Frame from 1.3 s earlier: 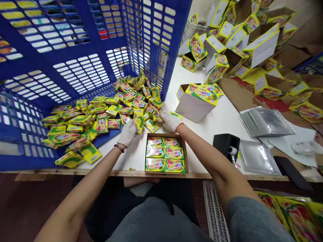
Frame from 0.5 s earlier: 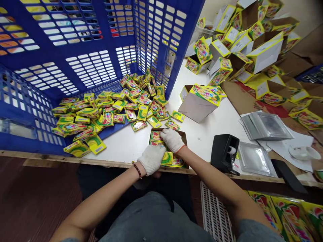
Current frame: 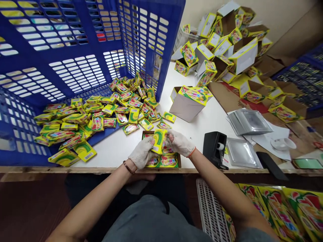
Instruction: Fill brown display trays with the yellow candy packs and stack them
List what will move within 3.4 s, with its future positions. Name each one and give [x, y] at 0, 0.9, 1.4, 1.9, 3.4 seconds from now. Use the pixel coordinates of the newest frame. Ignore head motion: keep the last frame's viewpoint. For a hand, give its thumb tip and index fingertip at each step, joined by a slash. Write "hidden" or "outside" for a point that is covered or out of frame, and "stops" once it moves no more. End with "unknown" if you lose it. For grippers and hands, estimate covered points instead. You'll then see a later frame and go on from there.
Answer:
yellow candy pack: [159, 141] [151, 140] [151, 139] [151, 139] hidden
yellow candy pack: [164, 126] [164, 126] [164, 126] [164, 126] [191, 136]
yellow candy pack: [169, 117] [169, 117] [169, 117] [170, 116] [179, 123]
yellow candy pack: [131, 128] [131, 128] [131, 128] [131, 128] [123, 144]
left hand: [158, 140]/[159, 139] [158, 152]/[158, 148] [158, 153]/[158, 148] [174, 155]/[175, 141] [127, 149]/[120, 139]
right hand: [167, 134]/[159, 133] [167, 145]/[165, 139] [167, 141]/[165, 139] [173, 121]/[169, 121] [190, 146]/[190, 139]

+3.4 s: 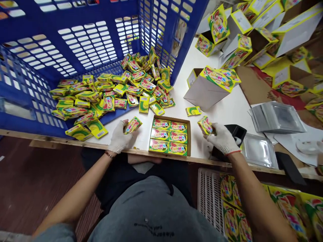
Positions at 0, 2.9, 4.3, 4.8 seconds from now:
yellow candy pack: [133, 126] [162, 128] hidden hidden
yellow candy pack: hidden hidden [158, 93] [161, 120]
left hand: [137, 131]/[129, 121] [161, 132]/[161, 128] [132, 97]/[135, 90] [137, 103]/[136, 100]

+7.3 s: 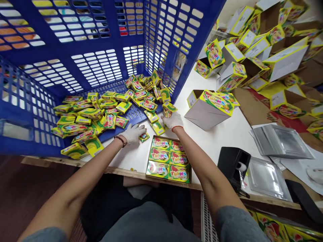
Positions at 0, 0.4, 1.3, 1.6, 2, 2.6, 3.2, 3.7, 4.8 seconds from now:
yellow candy pack: [144, 136] [136, 141] [161, 157] hidden hidden hidden hidden hidden hidden
yellow candy pack: hidden [173, 136] [174, 156] hidden hidden hidden hidden hidden hidden
yellow candy pack: [122, 122] [122, 122] [122, 122] [119, 124] [152, 130] [163, 139] [160, 145] hidden hidden
yellow candy pack: hidden hidden hidden hidden [112, 125] [112, 125] [112, 125] [141, 133] hidden
yellow candy pack: [94, 146] [94, 146] [94, 146] [94, 146] [94, 146] [94, 146] [94, 146] [94, 146] [109, 146]
left hand: [138, 137]/[147, 132] [140, 145]/[137, 139] [161, 159]/[164, 154] [131, 136]/[135, 132] [148, 137]/[152, 123] [157, 137]/[155, 124] [156, 166]/[159, 159] [136, 138]/[138, 133] [114, 151]/[108, 143]

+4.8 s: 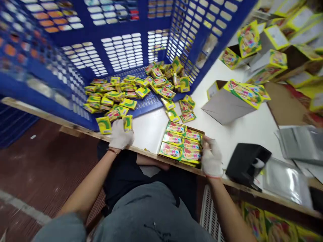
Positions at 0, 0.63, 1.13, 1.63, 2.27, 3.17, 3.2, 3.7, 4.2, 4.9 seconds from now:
yellow candy pack: [127, 123] [155, 149] [152, 142] [168, 131] [206, 136] [190, 142] [191, 142] [195, 141] [195, 141] hidden
yellow candy pack: hidden [133, 112] [133, 112] [133, 112] [133, 112] [135, 109] [136, 108] [206, 123] [198, 128] hidden
left hand: [131, 128]/[126, 121] [158, 144]/[158, 133] [151, 148]/[152, 140] [155, 123]/[167, 129] [198, 137]/[198, 135] [132, 113]/[135, 112] [135, 112]/[137, 111] [186, 119]/[188, 113] [186, 135]/[188, 124] [190, 144]/[194, 130]
right hand: [201, 144]/[199, 137] [196, 160]/[193, 148] [196, 169]/[190, 157] [206, 154]/[201, 145] [222, 131]/[205, 125] [193, 140]/[190, 138] [195, 139]/[192, 135] [205, 125]/[203, 119] [196, 129]/[191, 126] [286, 157]/[280, 156]

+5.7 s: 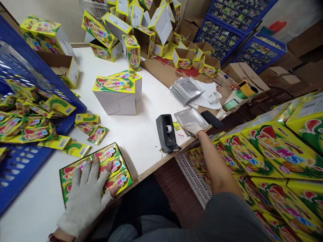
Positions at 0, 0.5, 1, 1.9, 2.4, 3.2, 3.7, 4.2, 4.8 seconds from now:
clear plastic lid: [191, 121] [197, 118] [88, 197] [89, 195] [90, 190] [90, 187] stops
left hand: [112, 184]/[110, 165] [113, 189]/[105, 167] [54, 181]/[53, 169] [116, 162]/[120, 155] [131, 171]/[125, 151] [130, 167]/[123, 148] [131, 168]/[124, 148] [128, 168]/[124, 151] [120, 167]/[122, 152]
right hand: [181, 123]/[182, 126] [189, 116]/[188, 117] [122, 162]/[130, 163] [131, 182]/[132, 180] [136, 187]/[139, 181] [181, 153]/[182, 154] [170, 167]/[176, 172] [125, 165]/[134, 163] [128, 165]/[129, 160]

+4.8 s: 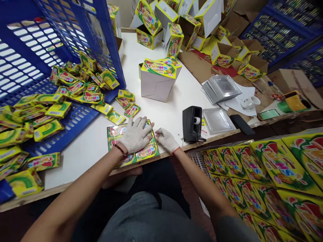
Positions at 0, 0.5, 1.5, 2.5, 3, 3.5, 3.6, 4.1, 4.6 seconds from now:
brown display tray: [133, 143] [135, 136] [139, 129] [138, 130] [137, 126] [138, 126] [138, 127] [140, 127] [140, 129]
clear plastic lid: [133, 142] [131, 137] [132, 129] [128, 128] [134, 127] [136, 129] [136, 130] [138, 130] [137, 133]
left hand: [149, 136]/[152, 125] [128, 161]/[130, 150] [134, 149]/[134, 150] [138, 151]/[140, 151] [135, 145]/[138, 146] [135, 145]/[138, 144] [135, 144]/[138, 143] [133, 146]/[136, 145] [136, 147]/[143, 143]
right hand: [153, 138]/[153, 135] [154, 150]/[144, 143] [139, 132]/[135, 121] [111, 120]/[115, 119] [179, 145]/[173, 142] unknown

